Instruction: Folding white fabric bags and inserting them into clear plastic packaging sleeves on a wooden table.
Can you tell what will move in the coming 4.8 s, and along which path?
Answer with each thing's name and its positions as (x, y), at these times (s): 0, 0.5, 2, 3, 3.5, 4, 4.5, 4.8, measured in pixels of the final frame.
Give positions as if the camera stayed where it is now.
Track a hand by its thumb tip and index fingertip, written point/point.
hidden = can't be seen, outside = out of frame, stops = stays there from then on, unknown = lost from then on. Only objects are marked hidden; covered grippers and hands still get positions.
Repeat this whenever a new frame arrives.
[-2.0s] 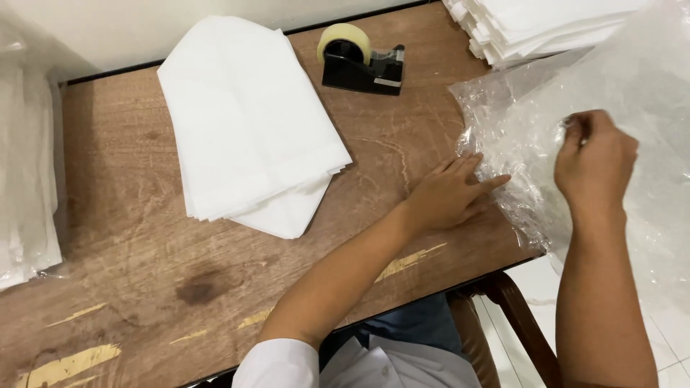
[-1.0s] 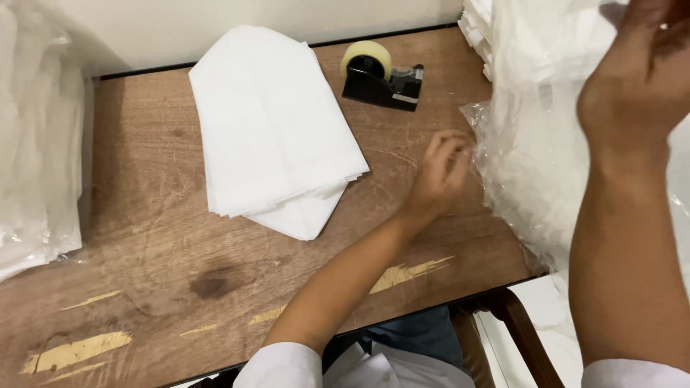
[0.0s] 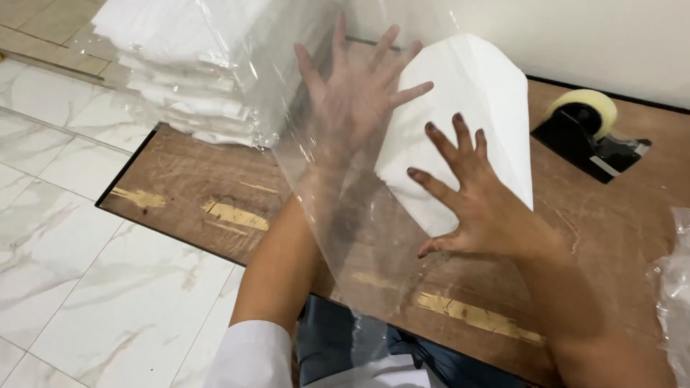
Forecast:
stack of white fabric bags: (464, 124) (464, 124) (464, 124) (459, 131) (481, 163) (505, 263) (512, 267) (510, 275)
clear plastic sleeve: (372, 151) (377, 114) (381, 128) (361, 125) (363, 140) (386, 189) (386, 140) (372, 142)
right hand: (416, 253)/(410, 170) (485, 160)/(512, 108) (470, 161)/(471, 133) (498, 137)/(532, 128) (521, 163)/(524, 159) (560, 261)/(555, 248) (570, 220)/(580, 183) (488, 104)/(504, 89)

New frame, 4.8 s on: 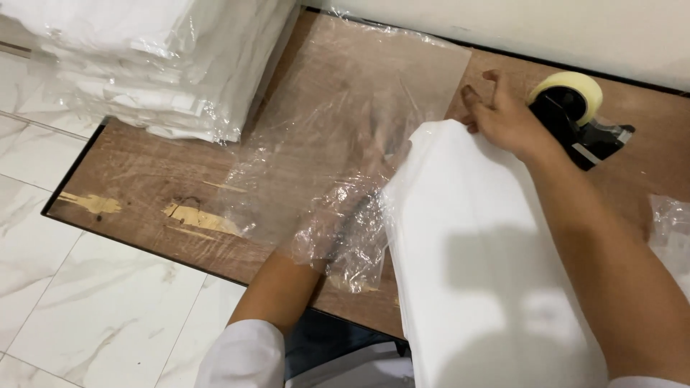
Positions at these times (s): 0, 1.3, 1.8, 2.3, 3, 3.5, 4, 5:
stack of white fabric bags: (491, 275) (487, 260) (487, 260) (487, 260) (487, 260) (487, 260) (488, 259) (493, 257)
clear plastic sleeve: (345, 140) (414, 56) (389, 64) (380, 48) (378, 37) (378, 32) (387, 40) (383, 40)
left hand: (402, 140)/(373, 102) (306, 8)/outside (408, 158)/(402, 143) (393, 134)/(390, 130) (405, 100)/(402, 100) (403, 82)/(396, 89) (399, 96)/(396, 104) (402, 101)/(398, 105)
right hand: (468, 99)/(485, 80) outside (485, 143)/(485, 108) (469, 117)/(467, 97) (421, 114)/(419, 119) (515, 107)/(510, 109) (523, 208)/(520, 187) (516, 218)/(519, 186)

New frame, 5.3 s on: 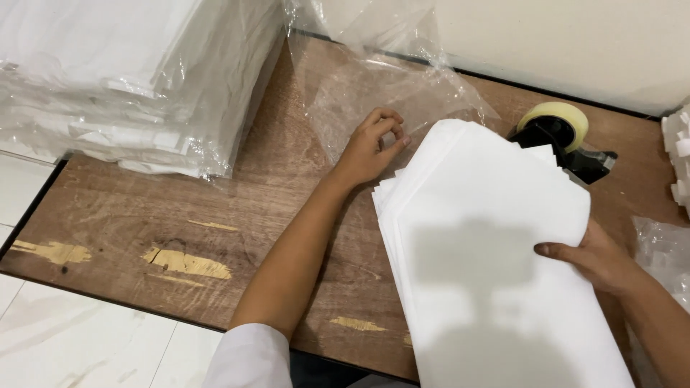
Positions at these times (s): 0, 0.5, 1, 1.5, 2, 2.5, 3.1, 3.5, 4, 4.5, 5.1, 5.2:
stack of white fabric bags: (498, 275) (495, 270) (486, 276) (479, 260) (456, 249) (438, 252) (438, 242) (445, 220) (445, 226) (430, 228) (420, 229) (421, 232)
clear plastic sleeve: (379, 67) (377, 66) (377, 62) (410, 76) (394, 73) (387, 72) (396, 96) (403, 96) (395, 105) (377, 102) (376, 109) (377, 113)
left hand: (408, 140)/(401, 143) (412, 134)/(402, 139) (447, 143)/(437, 146) (499, 220)/(505, 208) (523, 214)/(532, 186) (501, 194)/(506, 180) (350, 173)/(317, 158) (381, 199)/(339, 167) (388, 210)/(346, 173) (496, 182)/(496, 172) (479, 181)/(485, 174) (479, 181)/(486, 174)
right hand: (540, 249)/(540, 203) (528, 236)/(527, 191) (510, 233)/(503, 192) (518, 213)/(521, 183) (498, 203)/(496, 178) (486, 200)/(486, 190) (490, 213)/(477, 182) (496, 198)/(496, 157) (489, 195)/(489, 168) (475, 192)/(500, 189) (505, 237)/(519, 206) (507, 253)/(522, 215)

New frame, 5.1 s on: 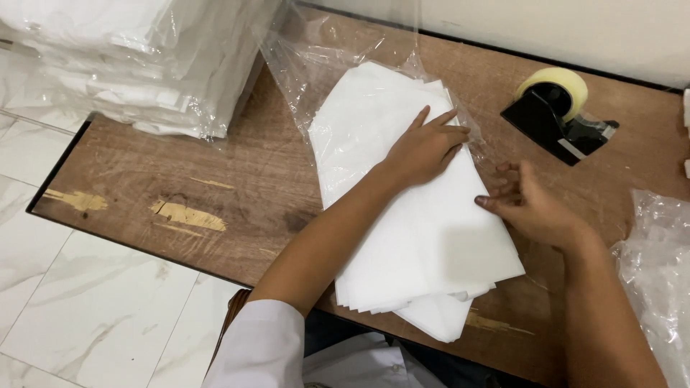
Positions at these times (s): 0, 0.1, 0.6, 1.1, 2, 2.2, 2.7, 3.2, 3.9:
stack of white fabric bags: (408, 199) (407, 202) (399, 204) (419, 173) (420, 168) (423, 170) (422, 161) (415, 142) (412, 139)
clear plastic sleeve: (361, 75) (363, 79) (367, 83) (411, 102) (416, 128) (419, 129) (419, 134) (411, 128) (410, 128)
left hand: (461, 148)/(469, 143) (460, 148)/(469, 143) (480, 167)/(487, 167) (376, 145)/(350, 112) (382, 263)/(376, 197) (374, 261)/(372, 199) (359, 252)/(363, 193) (353, 230)/(342, 182) (353, 225)/(343, 169)
right hand: (477, 200)/(498, 173) (477, 215)/(500, 181) (471, 220)/(502, 190) (477, 206)/(514, 176) (490, 206)/(508, 176) (515, 225)/(523, 188) (485, 240)/(490, 190) (481, 212)/(493, 190) (476, 225)/(491, 201)

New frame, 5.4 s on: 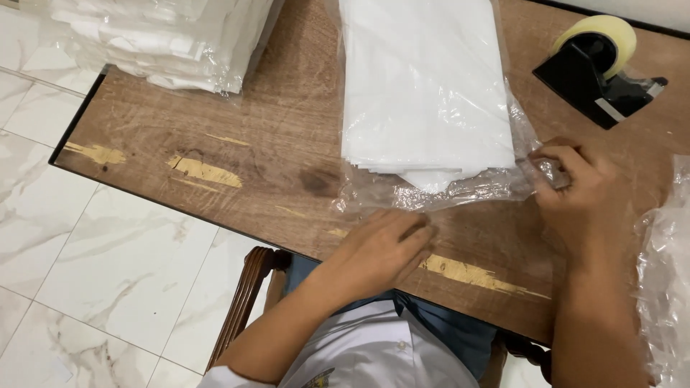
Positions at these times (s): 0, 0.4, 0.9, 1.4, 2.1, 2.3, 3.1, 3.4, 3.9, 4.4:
stack of white fabric bags: (425, 78) (425, 78) (425, 78) (425, 78) (426, 74) (425, 74) (425, 61) (425, 62) (420, 60) (409, 59)
clear plastic sleeve: (427, 92) (424, 87) (428, 86) (426, 92) (426, 88) (424, 85) (425, 79) (425, 80) (421, 78) (413, 77)
left hand: (424, 248)/(429, 227) (389, 232)/(419, 190) (383, 186)/(383, 183) (447, 256)/(447, 245) (401, 210)/(395, 179) (409, 217)/(398, 179) (405, 211)/(393, 168) (396, 213)/(392, 182) (399, 210)/(394, 185) (399, 212)/(394, 188)
right hand: (546, 176)/(534, 156) (487, 215)/(504, 207) (442, 222)/(433, 202) (479, 185)/(480, 178) (442, 219)/(450, 195) (440, 216)/(450, 185) (433, 200)/(445, 163) (432, 196)/(428, 181) (424, 178)/(419, 167) (410, 157)/(424, 165)

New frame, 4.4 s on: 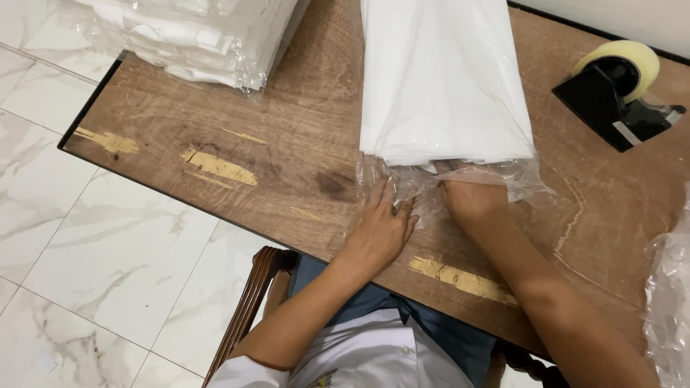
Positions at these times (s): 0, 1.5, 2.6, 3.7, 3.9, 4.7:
stack of white fabric bags: (442, 69) (453, 79) (453, 79) (453, 79) (453, 79) (444, 62)
clear plastic sleeve: (442, 86) (447, 97) (442, 108) (450, 111) (452, 105) (440, 87)
left hand: (417, 220)/(413, 196) (416, 227)/(403, 187) (451, 221)/(493, 211) (516, 248)/(522, 258) (452, 211)/(459, 189) (433, 220)/(422, 173)
right hand: (433, 166)/(446, 174) (491, 230)/(491, 189) (559, 206)/(561, 210) (575, 211)/(568, 208) (565, 221)/(550, 214) (486, 184)/(480, 161)

